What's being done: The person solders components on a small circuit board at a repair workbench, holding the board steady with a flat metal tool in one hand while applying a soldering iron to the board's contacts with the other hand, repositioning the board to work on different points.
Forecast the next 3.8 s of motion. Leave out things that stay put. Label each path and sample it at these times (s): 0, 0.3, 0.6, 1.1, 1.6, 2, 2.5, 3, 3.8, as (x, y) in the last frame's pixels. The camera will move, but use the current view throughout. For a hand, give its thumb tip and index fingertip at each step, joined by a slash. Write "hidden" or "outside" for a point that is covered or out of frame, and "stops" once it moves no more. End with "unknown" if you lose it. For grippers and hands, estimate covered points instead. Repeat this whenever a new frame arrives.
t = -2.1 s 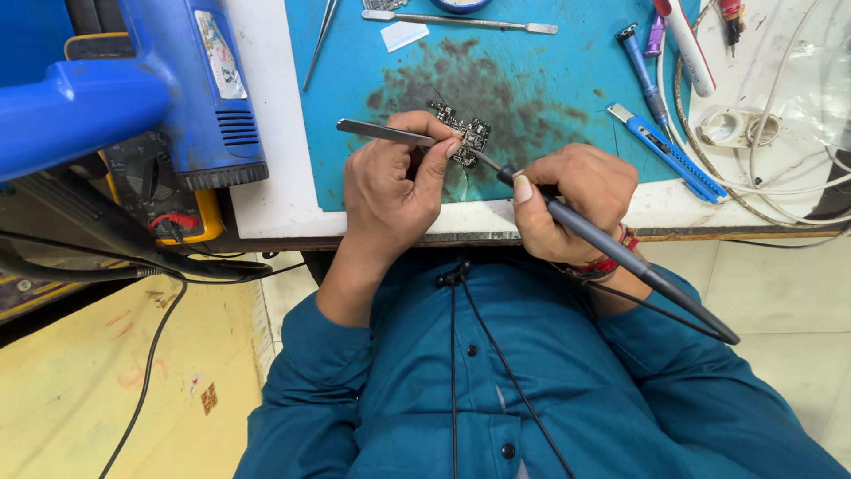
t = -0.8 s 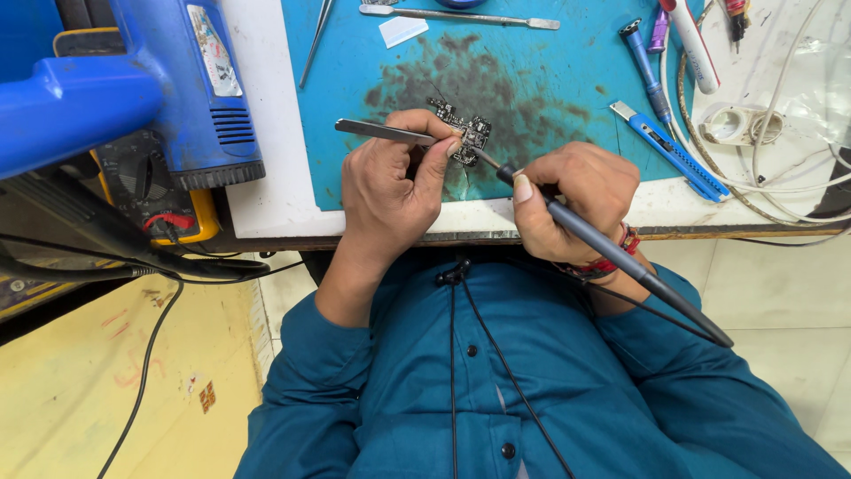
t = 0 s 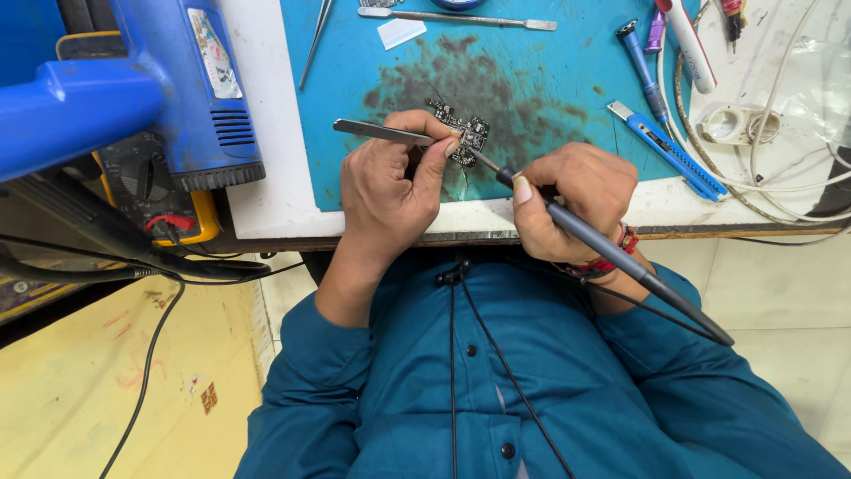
grey soldering iron: (577, 226) (587, 231) (525, 196) (545, 185) (584, 236) (576, 236) (553, 242) (537, 255) (540, 233)
flat metal tweezers: (391, 134) (392, 140) (391, 144) (388, 145) (386, 143) (380, 145) (361, 150) (343, 158) (353, 172)
left hand: (453, 137)/(441, 134) (457, 142)/(445, 139) (454, 145)/(445, 143) (455, 148)/(445, 146) (447, 147)/(437, 146) (442, 148)/(430, 147) (421, 154)/(409, 153) (405, 164)/(390, 163) (417, 178)/(402, 175)
right hand: (519, 178)/(528, 180) (530, 173)/(539, 172) (491, 174)/(492, 133) (496, 167)/(535, 117) (520, 192)/(531, 193) (514, 193)/(525, 194) (493, 197)/(507, 199) (478, 212)/(491, 212) (501, 206)/(528, 188)

